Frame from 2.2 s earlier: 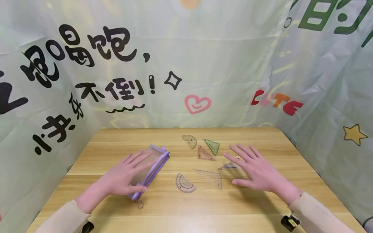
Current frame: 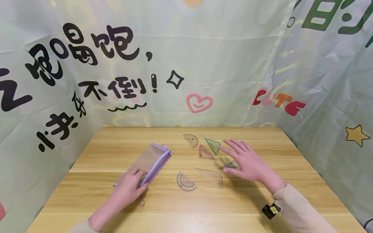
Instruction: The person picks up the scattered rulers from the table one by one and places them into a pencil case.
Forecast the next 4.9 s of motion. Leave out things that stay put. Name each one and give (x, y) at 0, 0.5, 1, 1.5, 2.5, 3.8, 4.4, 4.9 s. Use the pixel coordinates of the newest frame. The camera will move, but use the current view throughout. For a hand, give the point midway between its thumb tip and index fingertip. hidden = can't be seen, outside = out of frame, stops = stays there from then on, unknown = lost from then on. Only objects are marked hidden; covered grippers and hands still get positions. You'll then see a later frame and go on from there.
left hand: (150, 181) (149, 182) (148, 181) (147, 179) (146, 178) (147, 172) stops
right hand: (225, 160) (221, 157) (218, 155) (217, 152) (223, 150) unknown

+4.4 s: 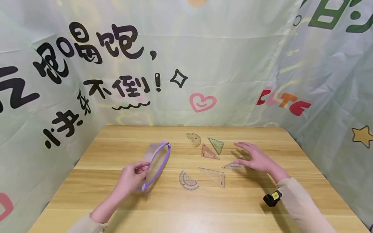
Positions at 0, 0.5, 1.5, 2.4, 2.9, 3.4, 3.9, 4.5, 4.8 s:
right hand: (239, 153) (240, 153) (244, 161) (247, 164) stops

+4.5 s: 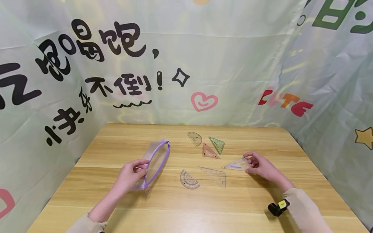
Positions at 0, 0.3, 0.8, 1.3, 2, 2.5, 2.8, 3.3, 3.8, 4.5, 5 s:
clear set square with blue markings: (238, 165) (237, 165) (236, 164) (236, 165) (236, 163) (233, 157) (229, 153) (219, 148) (209, 146) (196, 142) (182, 144)
right hand: (248, 164) (248, 163) (248, 162) (248, 161) (249, 159) (246, 154) (241, 151) (231, 145) (220, 143) (209, 141) (192, 142)

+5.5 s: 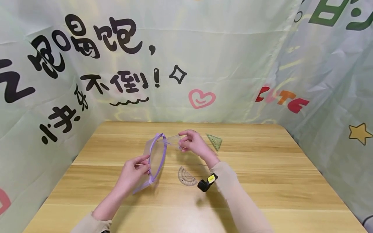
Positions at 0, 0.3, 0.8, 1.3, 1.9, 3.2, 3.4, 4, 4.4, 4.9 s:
clear set square with blue markings: (174, 141) (170, 142) (164, 144) (159, 146) (159, 151) hidden hidden hidden hidden hidden
right hand: (181, 139) (179, 139) (173, 143) (168, 146) (166, 150) (175, 151) (176, 152) (181, 154) (183, 156) (185, 159)

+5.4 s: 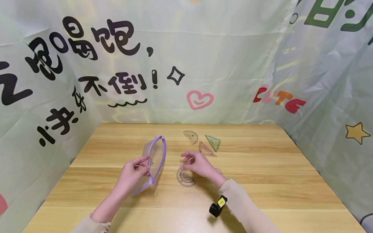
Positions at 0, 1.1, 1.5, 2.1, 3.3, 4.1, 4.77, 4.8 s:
right hand: (183, 163) (184, 168) (183, 170) (184, 174) (184, 177) stops

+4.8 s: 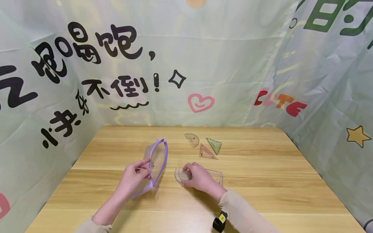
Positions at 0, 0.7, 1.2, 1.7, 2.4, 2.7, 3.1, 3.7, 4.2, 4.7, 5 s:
clear protractor: (183, 177) (183, 178) (183, 178) (182, 174) (181, 167) (180, 162) (179, 159) (179, 153) (177, 150) (174, 151) (172, 152)
right hand: (186, 180) (189, 179) (189, 178) (189, 173) (188, 165) (187, 162) (187, 158) (185, 153) (182, 151) (179, 150) (178, 152)

